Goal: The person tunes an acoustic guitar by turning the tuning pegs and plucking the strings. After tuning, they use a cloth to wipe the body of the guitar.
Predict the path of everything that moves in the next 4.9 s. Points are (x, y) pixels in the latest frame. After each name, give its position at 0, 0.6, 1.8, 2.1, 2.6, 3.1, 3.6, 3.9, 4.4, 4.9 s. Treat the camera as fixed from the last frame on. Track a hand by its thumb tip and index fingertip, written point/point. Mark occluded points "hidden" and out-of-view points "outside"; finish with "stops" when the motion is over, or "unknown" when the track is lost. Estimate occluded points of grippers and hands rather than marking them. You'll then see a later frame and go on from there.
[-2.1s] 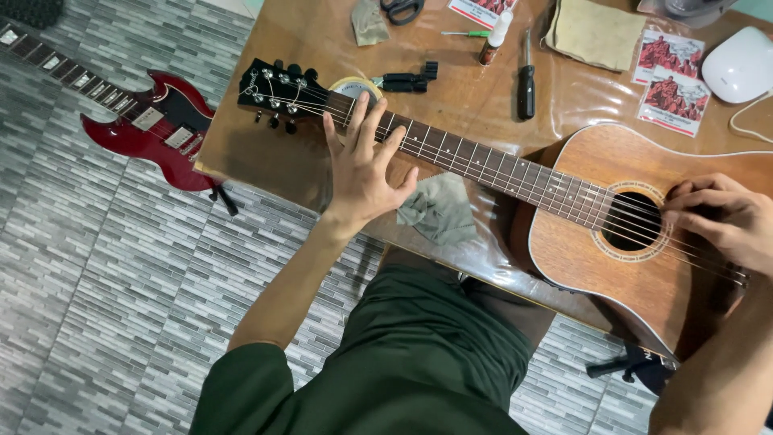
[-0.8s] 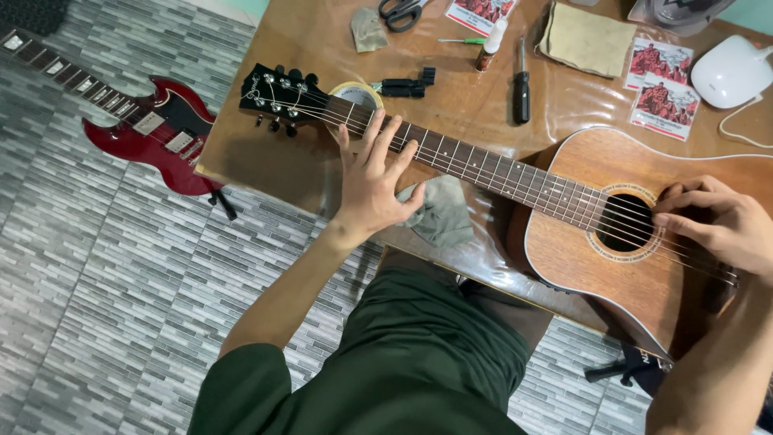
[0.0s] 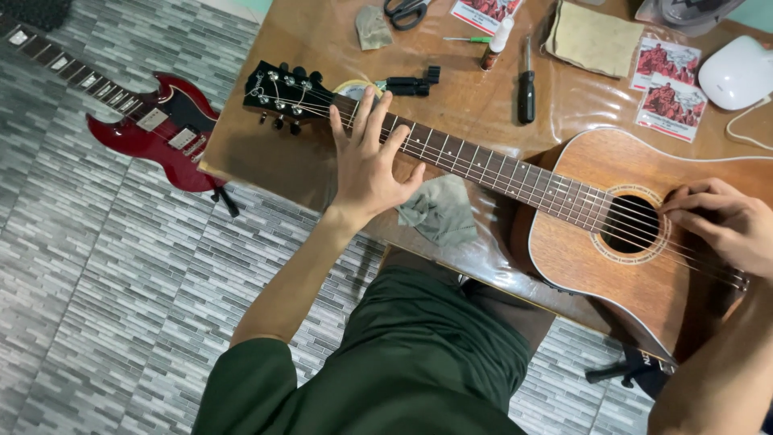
left hand: (422, 162)/(408, 136) (310, 63)/(279, 77) (316, 46)/(299, 53) (417, 146)/(401, 135) (413, 145)/(405, 137) (418, 148)/(403, 136) (419, 150)/(403, 135) (416, 148)/(404, 136) (419, 154)/(403, 138) (312, 65)/(278, 74)
right hand: (672, 216)/(663, 211) (662, 217)/(665, 205) (656, 225)/(662, 209) (658, 235)/(661, 212) (658, 229)/(666, 209) (659, 231)/(664, 208) (658, 232)/(664, 208) (671, 215)/(670, 205) (670, 217)/(669, 204) (663, 220)/(666, 206)

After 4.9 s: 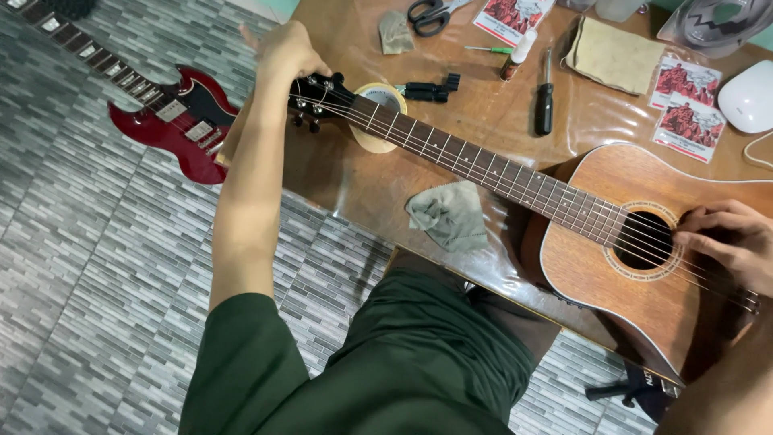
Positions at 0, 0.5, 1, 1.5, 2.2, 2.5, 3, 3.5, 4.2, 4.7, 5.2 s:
left hand: (335, 69)/(302, 76) (329, 75)/(304, 72) (354, 52)/(352, 59) (432, 151)/(422, 143) (440, 156)/(425, 141) (441, 157)/(424, 144) (439, 163)/(422, 142) (382, 104)/(385, 120) (315, 65)/(323, 75) (386, 97)/(390, 102) (426, 148)/(420, 143)

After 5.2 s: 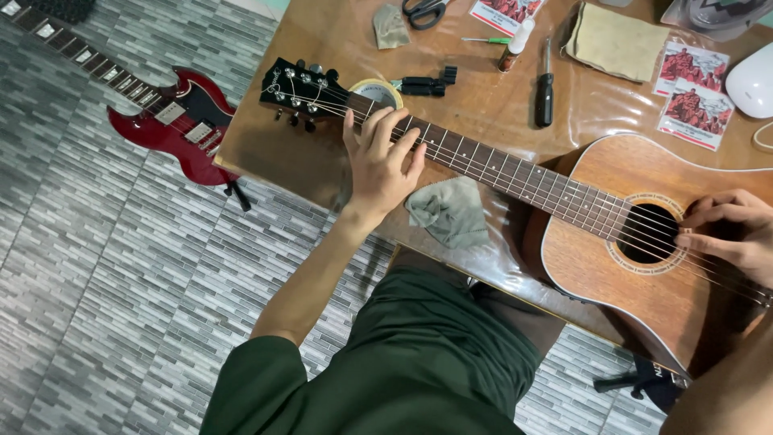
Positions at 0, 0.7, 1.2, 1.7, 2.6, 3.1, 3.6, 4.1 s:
left hand: (423, 141)/(417, 136) (433, 146)/(416, 137) (343, 66)/(338, 65) (331, 65)/(303, 76) (411, 113)/(402, 111) (432, 145)/(420, 137) (439, 148)/(420, 136) (447, 154)/(425, 137)
right hand: (678, 243)/(686, 221) (690, 225)/(692, 220) (691, 224)/(690, 220) (684, 232)/(689, 217) (681, 241)/(690, 218) (687, 232)/(689, 220) (681, 241)/(692, 220) (685, 231)/(689, 217)

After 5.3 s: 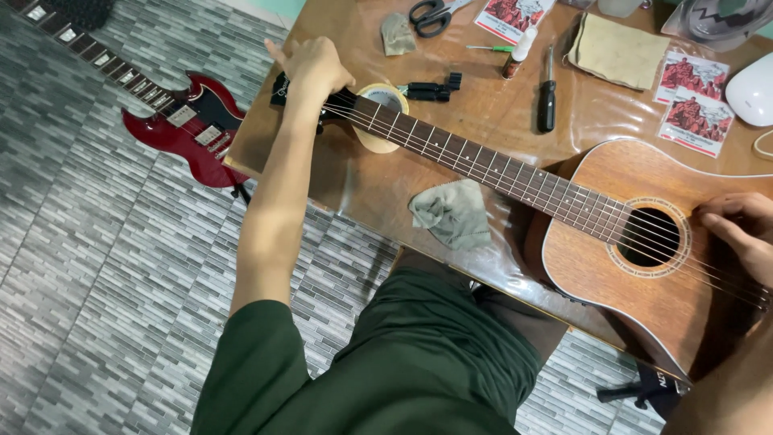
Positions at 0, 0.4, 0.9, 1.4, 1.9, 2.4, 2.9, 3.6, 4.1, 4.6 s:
left hand: (355, 86)/(329, 78) (355, 85)/(338, 81) (436, 96)/(425, 98) (450, 148)/(443, 144) (465, 162)/(445, 141) (356, 86)/(326, 75) (348, 83)/(333, 74) (452, 150)/(438, 146) (462, 158)/(440, 141) (464, 159)/(441, 141)
right hand: (703, 215)/(704, 213) (703, 217)/(704, 213) (691, 237)/(698, 228) (688, 243)/(696, 228) (708, 217)/(701, 216) (705, 217)/(701, 212) (703, 217)/(700, 213) (689, 242)/(695, 226) (694, 229)/(695, 221) (692, 233)/(698, 222)

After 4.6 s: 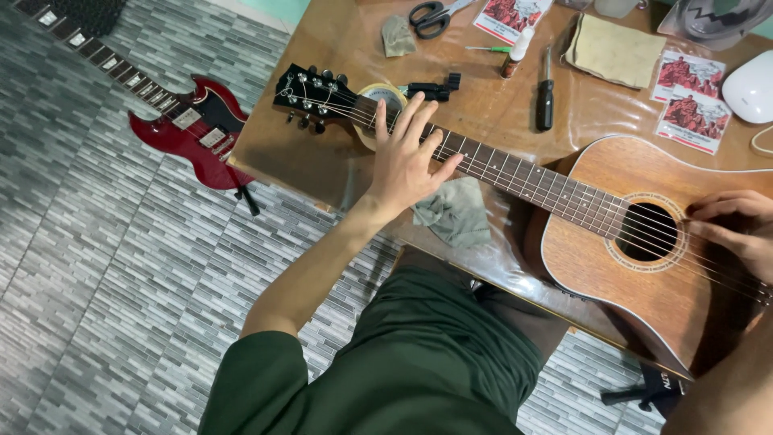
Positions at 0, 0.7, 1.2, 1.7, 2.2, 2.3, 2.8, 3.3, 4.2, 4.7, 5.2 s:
grey-green wiping cloth: (453, 213) (453, 213) (453, 213) (453, 213) (426, 221) (461, 227) (493, 156) (699, 310) (764, 174) (567, 156) outside
left hand: (462, 154)/(439, 137) (462, 155)/(439, 139) (463, 155)/(439, 136) (444, 167)/(437, 156) (431, 165)/(430, 155) (440, 150)/(439, 146) (456, 126)/(456, 117) (450, 130)/(445, 122) stops
right hand: (690, 227)/(697, 216) (712, 208)/(705, 206) unknown

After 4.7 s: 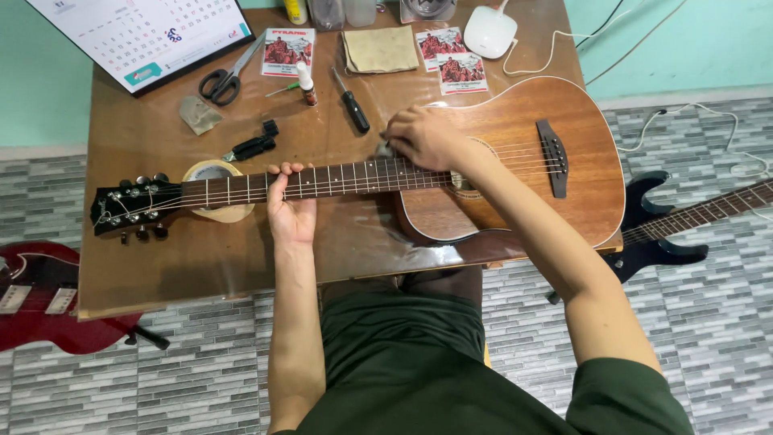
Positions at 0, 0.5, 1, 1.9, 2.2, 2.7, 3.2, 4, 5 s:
grey-green wiping cloth: (389, 145) (568, 100) (443, 117) (538, 122) (574, 151) (543, 126) (494, 210) (464, 207) (583, 188)
right hand: (393, 144)/(392, 142) (575, 116)/(575, 95) (461, 131)/(458, 115) (547, 126)/(543, 111) (570, 187)/(574, 158) (558, 121)/(551, 104) (484, 237)/(500, 208) (430, 233)/(457, 202) (563, 200)/(593, 181)

